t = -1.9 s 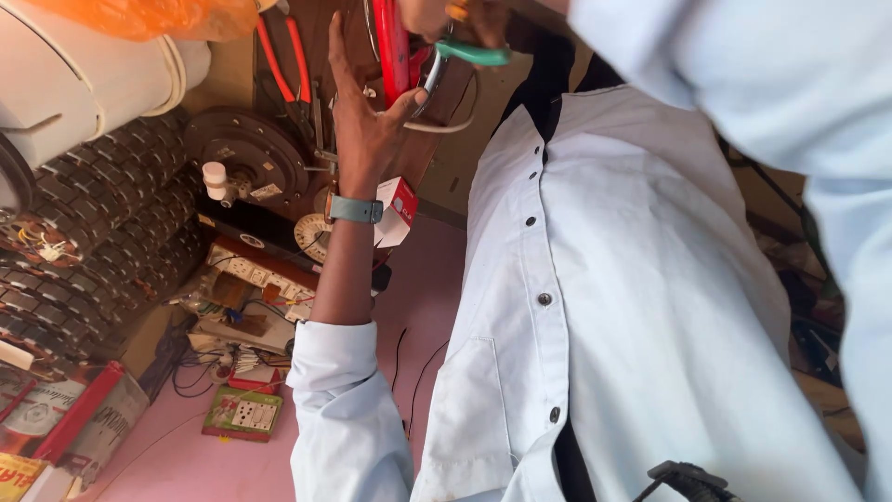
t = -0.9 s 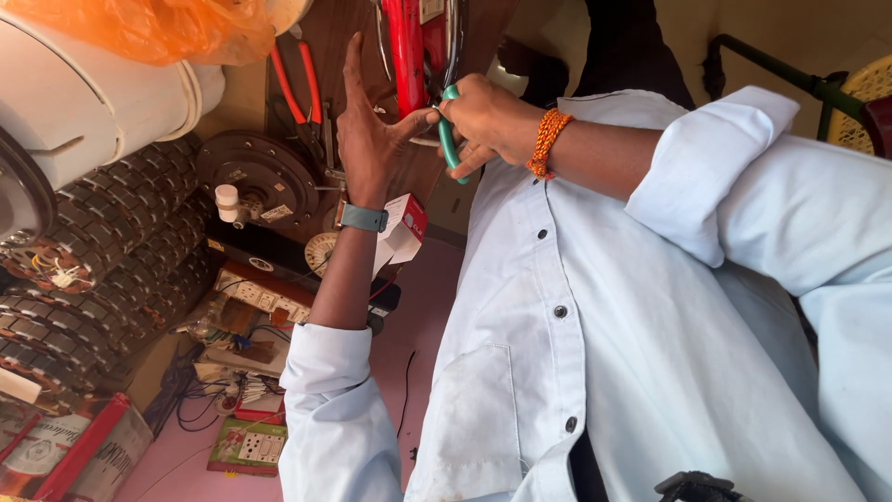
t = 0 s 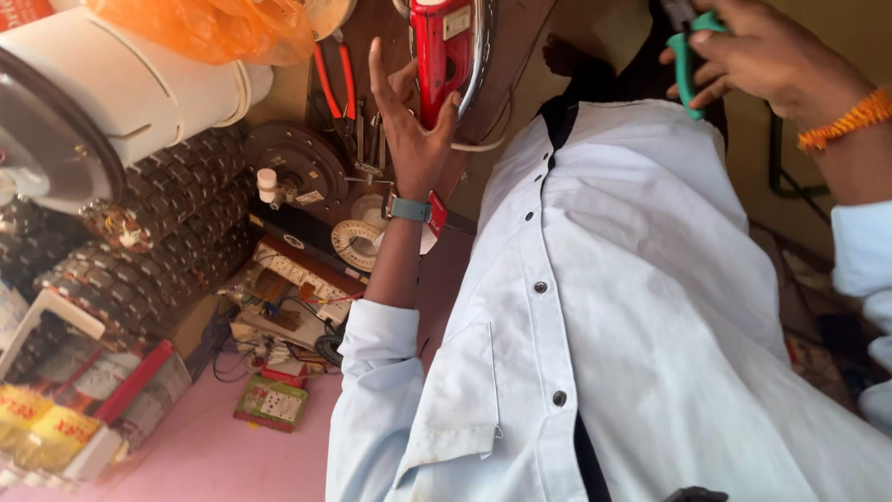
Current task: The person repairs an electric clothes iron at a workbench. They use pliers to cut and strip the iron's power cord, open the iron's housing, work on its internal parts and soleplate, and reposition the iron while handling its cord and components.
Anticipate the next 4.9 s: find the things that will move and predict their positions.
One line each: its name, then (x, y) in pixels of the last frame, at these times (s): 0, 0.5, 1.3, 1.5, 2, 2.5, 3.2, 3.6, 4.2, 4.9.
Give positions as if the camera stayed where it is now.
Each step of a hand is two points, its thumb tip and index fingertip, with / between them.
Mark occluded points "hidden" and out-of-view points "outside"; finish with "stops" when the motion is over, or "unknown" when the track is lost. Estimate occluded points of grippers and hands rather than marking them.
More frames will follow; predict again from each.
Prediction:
red clothes iron: (446, 49) (449, 45) (449, 36) (453, 30) (447, 44) (454, 32) (457, 14) (455, 4) (456, 12) (458, 15)
green-handled pliers: (687, 39) (687, 2) outside (622, 1) (607, 10) outside outside stops
left hand: (454, 95)/(368, 48) (433, 95)/(329, 105) (446, 96)/(377, 59) (453, 81)/(420, 46) (456, 97)/(434, 63) (459, 76)/(437, 52) (479, 71)/(441, 67) (479, 60)/(446, 57) (467, 61)/(445, 53) (463, 71)/(444, 68)
right hand: (698, 33)/(680, 8) outside outside (616, 5)/outside (606, 25)/(595, 6) outside (521, 48)/(485, 48) (505, 37)/(468, 27) (509, 35)/(469, 30) (504, 43)/(453, 42)

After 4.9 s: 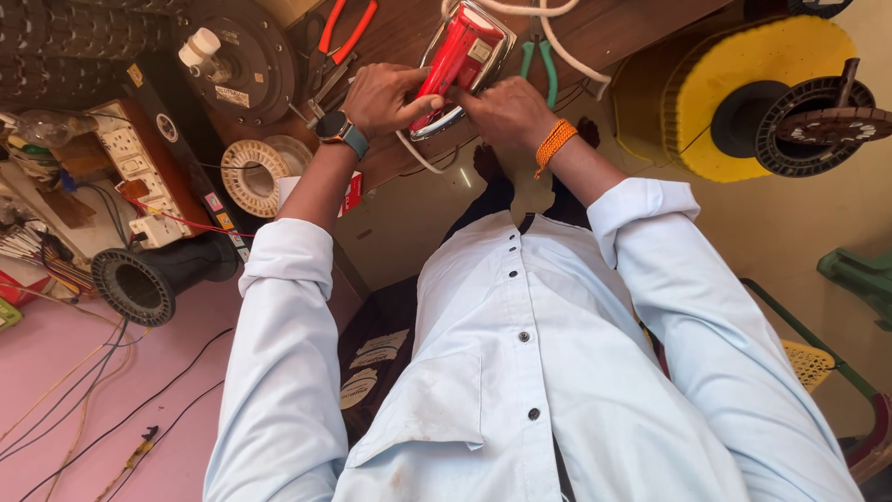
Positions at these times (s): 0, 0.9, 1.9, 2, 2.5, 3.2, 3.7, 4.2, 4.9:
left hand: (443, 101)/(424, 91) (437, 101)/(425, 87) (432, 102)/(413, 98) (434, 101)/(413, 95) (430, 94)/(420, 90) (427, 86)/(422, 84) (433, 84)/(426, 85) stops
right hand: (477, 108)/(444, 78) (479, 105)/(455, 83) (474, 113)/(449, 89) (472, 107)/(453, 88) (462, 111)/(452, 96) (475, 105)/(453, 85) stops

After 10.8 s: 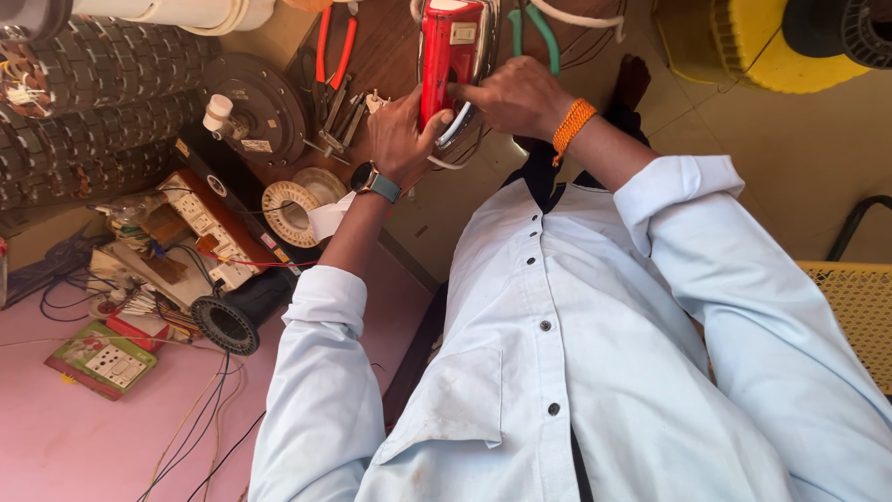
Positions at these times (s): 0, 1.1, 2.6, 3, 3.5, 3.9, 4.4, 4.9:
left hand: (453, 107)/(438, 84) (441, 98)/(427, 81) (438, 105)/(426, 78) (435, 102)/(423, 85) (427, 100)/(423, 87) (416, 102)/(418, 74) (417, 94)/(419, 67) (420, 93)/(425, 72)
right hand: (477, 96)/(442, 86) (511, 102)/(497, 93) (461, 95)/(431, 86) (466, 83)/(437, 74) (469, 98)/(433, 89) (470, 90)/(433, 82) (463, 96)/(431, 86) (463, 96)/(426, 86)

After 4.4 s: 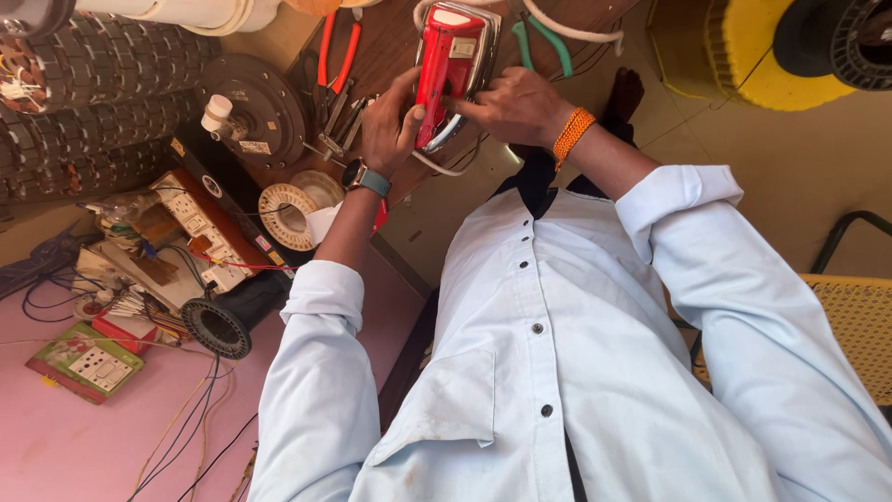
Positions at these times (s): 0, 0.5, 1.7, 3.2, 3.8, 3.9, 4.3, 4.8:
left hand: (423, 98)/(424, 71) (426, 97)/(431, 76) (424, 89)/(427, 64) (410, 92)/(420, 78) (412, 95)/(421, 88) (410, 94)/(420, 81) (413, 94)/(421, 86) (397, 86)/(412, 75)
right hand: (469, 101)/(436, 90) (468, 102)/(431, 90) (477, 87)/(455, 79) (476, 110)/(441, 88) (471, 108)/(433, 89) (469, 109)/(433, 88) (471, 118)/(429, 89) (470, 105)/(438, 78)

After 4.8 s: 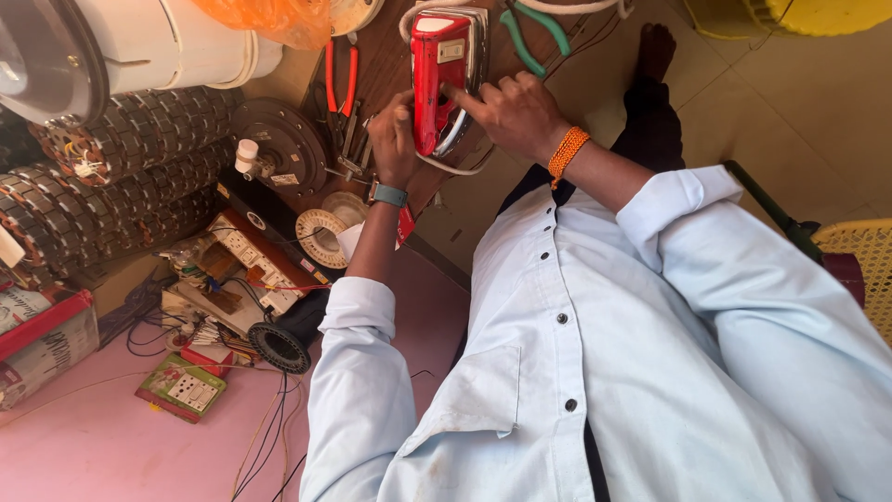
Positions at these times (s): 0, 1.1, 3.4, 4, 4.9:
red clothes iron: (445, 77) (436, 69) (459, 48) (467, 55) (497, 5)
left hand: (401, 97)/(417, 82) (331, 171)/(374, 134) (460, 91)/(431, 70) (476, 125)/(423, 85) (511, 89)/(469, 68)
right hand: (477, 99)/(441, 80) (442, 78)/(449, 91) outside (562, 26)/(549, 20) (508, 58)/(494, 26)

